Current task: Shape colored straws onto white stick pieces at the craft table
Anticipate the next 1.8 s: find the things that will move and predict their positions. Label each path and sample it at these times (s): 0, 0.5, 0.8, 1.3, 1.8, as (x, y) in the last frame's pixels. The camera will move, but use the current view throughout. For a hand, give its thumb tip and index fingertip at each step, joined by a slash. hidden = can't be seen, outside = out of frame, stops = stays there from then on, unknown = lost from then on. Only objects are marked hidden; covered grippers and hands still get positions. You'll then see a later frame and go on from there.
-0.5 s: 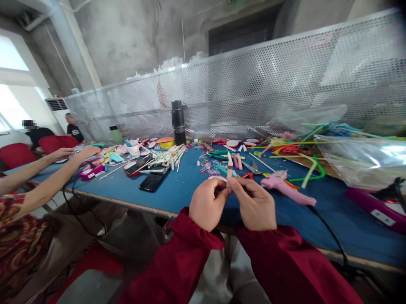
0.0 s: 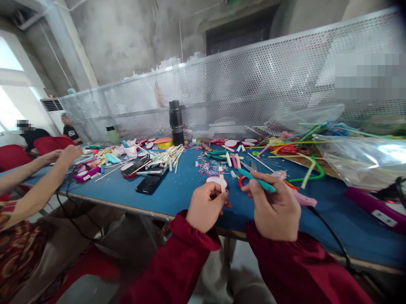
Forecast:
teal pen-shaped tool: (255, 181) (262, 193) (258, 196) (253, 198) (253, 197)
left hand: (231, 192)/(226, 197) (231, 198)/(233, 193) (230, 195)/(229, 204) stops
right hand: (252, 178)/(252, 173) (260, 187)/(255, 182) (250, 188)/(252, 192) (246, 189)/(247, 194) (247, 188)/(248, 194)

